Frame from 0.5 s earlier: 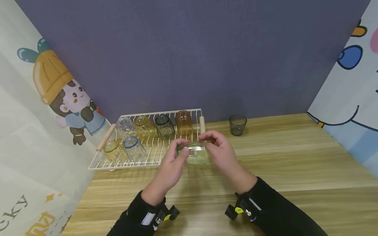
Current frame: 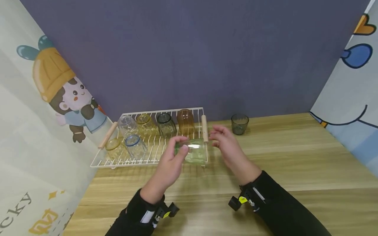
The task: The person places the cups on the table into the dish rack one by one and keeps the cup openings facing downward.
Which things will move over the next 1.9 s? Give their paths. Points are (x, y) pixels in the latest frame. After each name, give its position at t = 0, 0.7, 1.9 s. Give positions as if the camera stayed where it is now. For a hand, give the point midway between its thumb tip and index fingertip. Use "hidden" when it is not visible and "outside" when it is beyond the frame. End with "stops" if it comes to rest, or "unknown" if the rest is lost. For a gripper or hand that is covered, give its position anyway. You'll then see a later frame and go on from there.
right hand: (213, 131) (205, 125) (203, 123)

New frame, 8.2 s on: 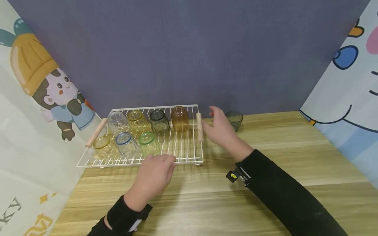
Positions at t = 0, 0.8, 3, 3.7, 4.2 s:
smoky gray glass cup: (235, 121) (233, 122) (228, 124) (225, 130) (213, 139)
right hand: (208, 114) (233, 105) (238, 116) (226, 124) (214, 128)

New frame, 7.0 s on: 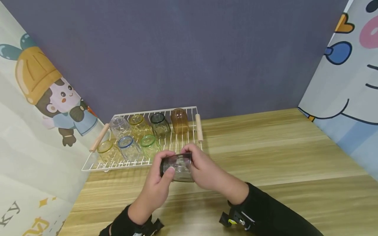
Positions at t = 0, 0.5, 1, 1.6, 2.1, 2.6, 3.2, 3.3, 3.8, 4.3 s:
right hand: (185, 158) (185, 159) (193, 147) (211, 128) (206, 126) (202, 121) (199, 120) stops

